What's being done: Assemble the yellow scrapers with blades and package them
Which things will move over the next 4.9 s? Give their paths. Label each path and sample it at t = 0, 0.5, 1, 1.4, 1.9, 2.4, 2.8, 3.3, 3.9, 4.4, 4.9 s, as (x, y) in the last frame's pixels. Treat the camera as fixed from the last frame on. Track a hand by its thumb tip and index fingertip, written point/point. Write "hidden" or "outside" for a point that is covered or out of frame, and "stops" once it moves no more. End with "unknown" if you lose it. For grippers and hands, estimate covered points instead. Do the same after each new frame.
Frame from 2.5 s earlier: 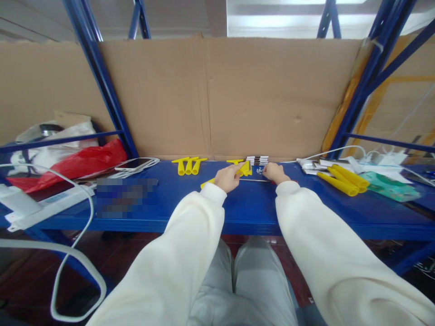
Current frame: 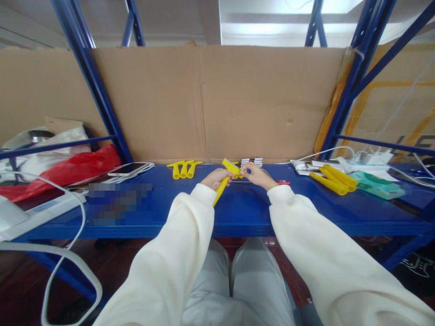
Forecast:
left hand: (235, 178)/(234, 175) (235, 178)/(234, 176) (236, 178)/(235, 176) (237, 179)/(236, 176) (236, 179)/(236, 177) (236, 178)/(236, 175) (226, 178)/(224, 177) stops
right hand: (241, 171)/(241, 174) (240, 172)/(241, 175) (239, 173)/(238, 173) (240, 174)/(239, 173) (239, 174)/(241, 172) (238, 171)/(239, 172) (260, 174)/(261, 175) (260, 180)/(268, 185) (261, 186)/(265, 184) stops

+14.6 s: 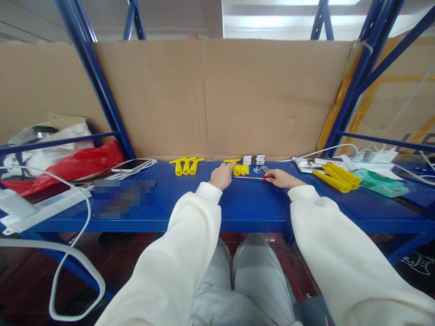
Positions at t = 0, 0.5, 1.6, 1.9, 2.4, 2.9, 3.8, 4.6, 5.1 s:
yellow scraper: (230, 169) (235, 171) (238, 176) (237, 176) (237, 175) (237, 174) (237, 169) (229, 170) (236, 181)
left hand: (229, 172)/(234, 162) (231, 178)/(235, 170) (234, 180)/(241, 173) (233, 177)/(239, 170) (233, 178)/(239, 171) (233, 178)/(239, 171) (233, 177)/(240, 165) (233, 166)/(231, 153) (242, 174)/(242, 163)
right hand: (265, 178)/(262, 180) (258, 169)/(257, 171) unknown

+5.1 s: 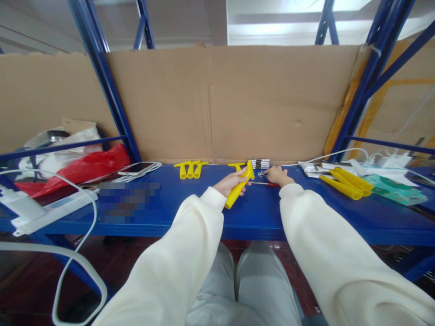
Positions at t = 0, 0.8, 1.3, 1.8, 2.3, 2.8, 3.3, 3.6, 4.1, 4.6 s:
right hand: (266, 174)/(262, 173) (264, 176)/(262, 178) (263, 173)/(261, 175) (249, 167)/(253, 170) (248, 168)/(252, 170) (249, 168)/(255, 170) (251, 169)/(257, 169) (252, 170)/(256, 169) (252, 170)/(253, 172) (253, 169)/(251, 169)

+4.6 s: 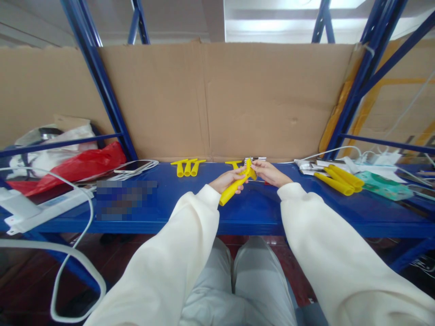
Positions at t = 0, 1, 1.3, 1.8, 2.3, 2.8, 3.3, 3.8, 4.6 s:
yellow scraper: (237, 183) (236, 182) (234, 182) (228, 176) (217, 177) stops
red-handled screwdriver: (262, 182) (262, 182) (262, 182) (261, 180) (256, 174) stops
left hand: (246, 176)/(249, 165) (244, 175)/(246, 164) (241, 173)/(242, 163) (232, 167)/(230, 156) (220, 170)/(218, 161) (224, 171)/(223, 162) stops
right hand: (249, 167)/(248, 167) (247, 165)/(247, 168) (255, 177)/(259, 178) (261, 185)/(264, 184) (261, 179)/(267, 179) stops

